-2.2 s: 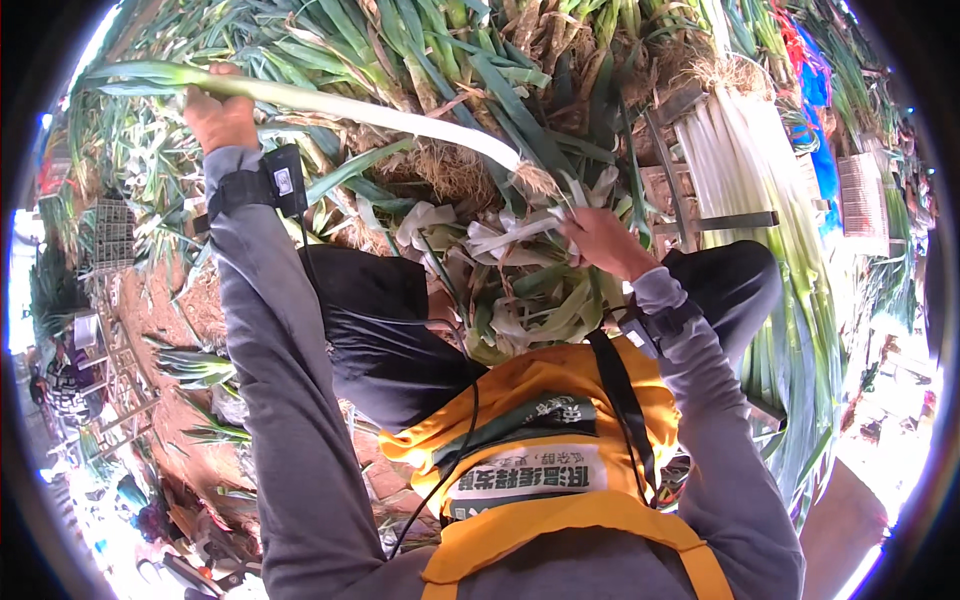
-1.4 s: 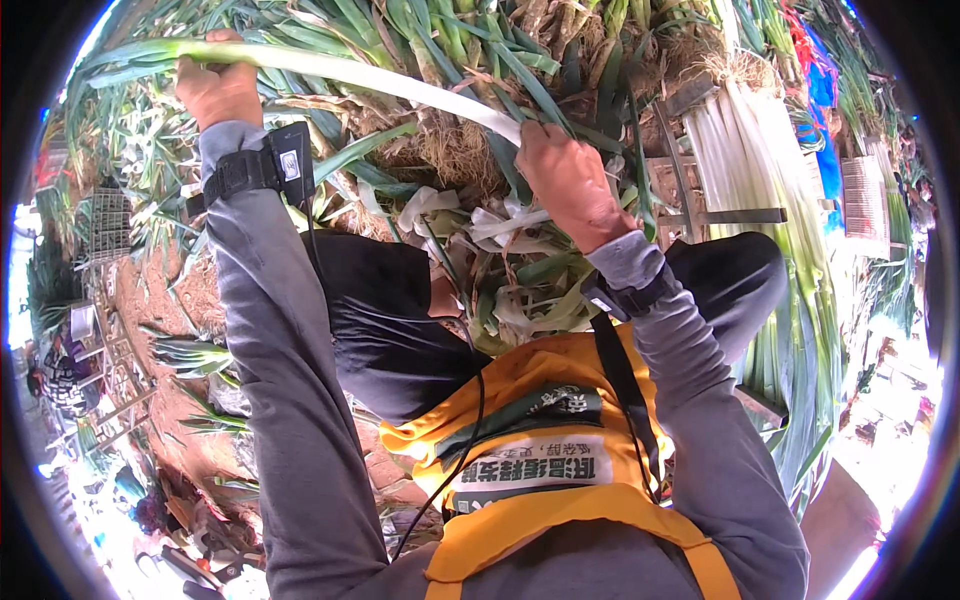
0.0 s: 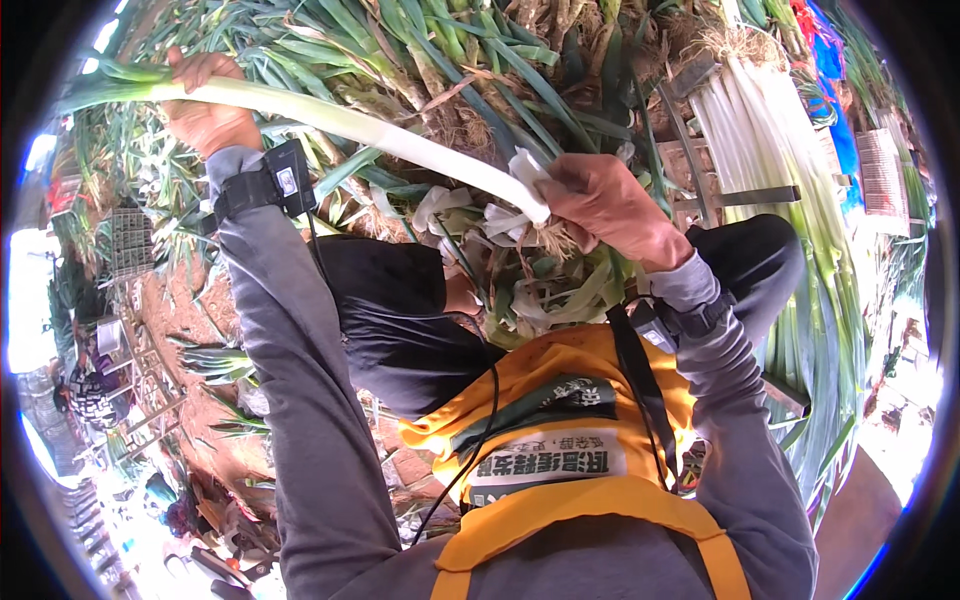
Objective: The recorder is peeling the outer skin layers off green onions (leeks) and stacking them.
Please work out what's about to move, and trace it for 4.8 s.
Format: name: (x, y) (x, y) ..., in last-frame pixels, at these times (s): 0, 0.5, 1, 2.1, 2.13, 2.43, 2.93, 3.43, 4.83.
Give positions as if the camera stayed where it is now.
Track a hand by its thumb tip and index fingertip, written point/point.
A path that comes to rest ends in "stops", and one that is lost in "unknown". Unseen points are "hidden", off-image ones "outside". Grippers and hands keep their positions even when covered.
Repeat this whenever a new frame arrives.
long peeled green onion: (322, 114) (326, 65) outside (805, 224) (803, 219) (794, 209) (794, 216) (793, 218) (801, 226)
white onion skin strip: (528, 168) (498, 220) hidden hidden hidden hidden hidden hidden hidden
left hand: (171, 70)/(173, 54) (187, 74)/(206, 50) outside (668, 70)/(664, 80) (684, 72)/(681, 83) (753, 89)/(739, 91) (757, 89)/(738, 94) (759, 93)/(742, 96) (787, 111)/(796, 96)
right hand: (543, 191)/(547, 207) (512, 227)/(509, 191) outside (811, 266)/(825, 266) (809, 263)/(823, 262) (804, 266)/(815, 263) (801, 284)/(816, 275) (800, 276)/(814, 271) (842, 260)/(847, 253)

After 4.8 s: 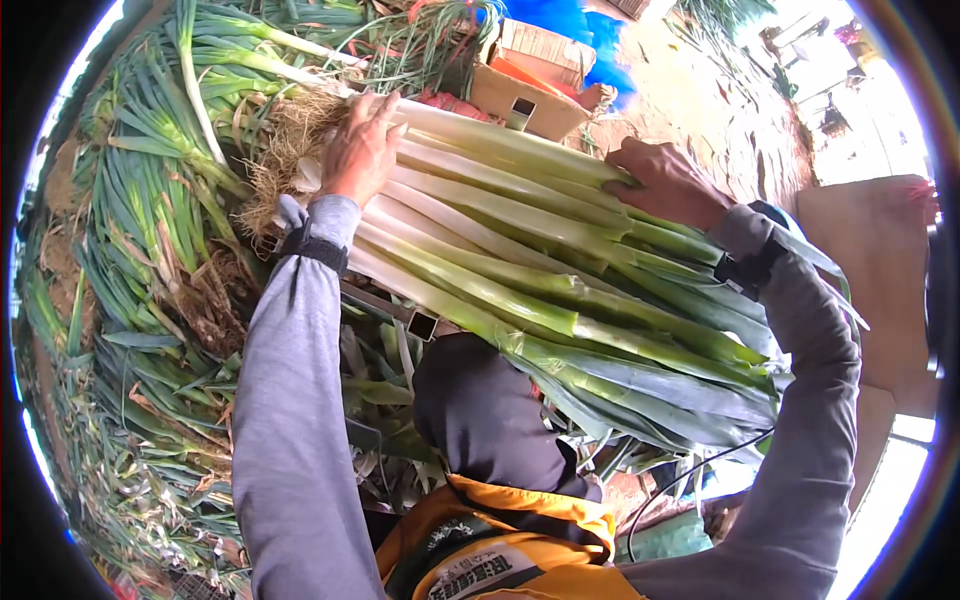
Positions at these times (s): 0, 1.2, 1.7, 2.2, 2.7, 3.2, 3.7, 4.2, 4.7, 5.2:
thick green onion with roots: hidden hidden hidden hidden (203, 451) (191, 416) (210, 430) (203, 499) (184, 525) (168, 517)
left hand: (402, 129)/(397, 95) (410, 126)/(411, 92) (410, 133)/(407, 94) (385, 235)/(355, 180) (153, 510)/(154, 501) (180, 573)/(175, 555) (167, 520)/(166, 505) (158, 468)/(162, 446) (137, 531)/(120, 500) (140, 542)/(126, 515)
right hand: (619, 192)/(620, 170) (710, 253)/(720, 234) (709, 240)/(715, 216) (611, 254)/(575, 206) (220, 440)/(229, 421) (234, 428)/(236, 412) (264, 442)/(269, 427) (295, 530)/(276, 501) (199, 522)/(224, 510) (354, 443)/(346, 423)

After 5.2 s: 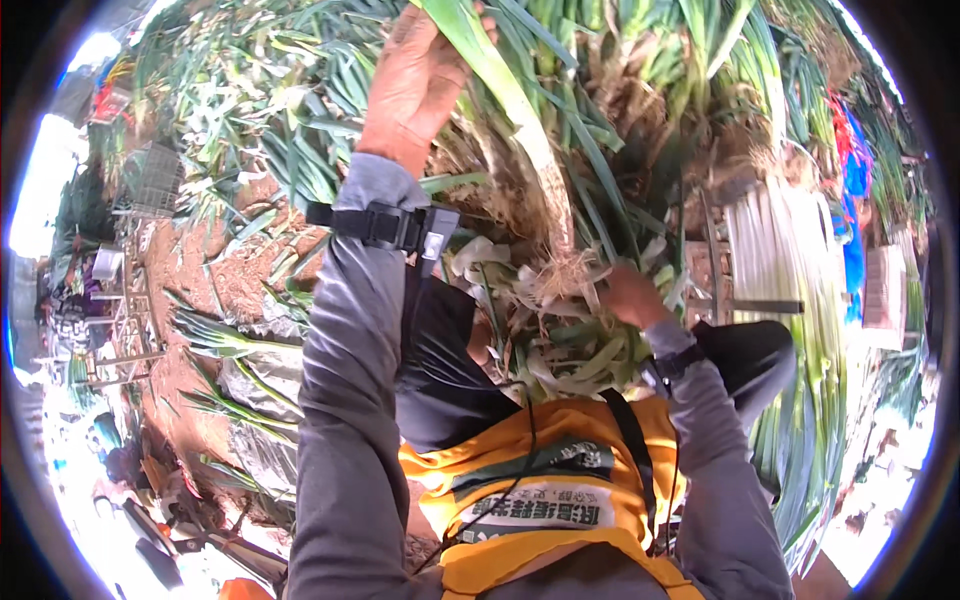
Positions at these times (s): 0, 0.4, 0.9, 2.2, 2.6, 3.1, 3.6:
thick green onion with roots: (492, 72) (551, 98) (480, 91) (513, 98) (494, 99) (431, 81) (483, 77)
green outer onion leaf: hidden (541, 50) (583, 147) hidden hidden hidden hidden
long outer leaf with white sheath: hidden hidden hidden hidden (538, 50) (594, 279) hidden
left hand: (425, 11)/outside (520, 34)/(512, 13) (432, 16)/outside (484, 14)/(509, 18) (471, 17)/(492, 19) (378, 12)/(398, 7) (406, 15)/(457, 11)
right hand: (591, 286)/(598, 270) (536, 86)/(563, 67) (588, 143)/(581, 149) (523, 60)/(524, 52) (547, 53)/(560, 56) (603, 289)/(611, 272) (483, 77)/(488, 63)

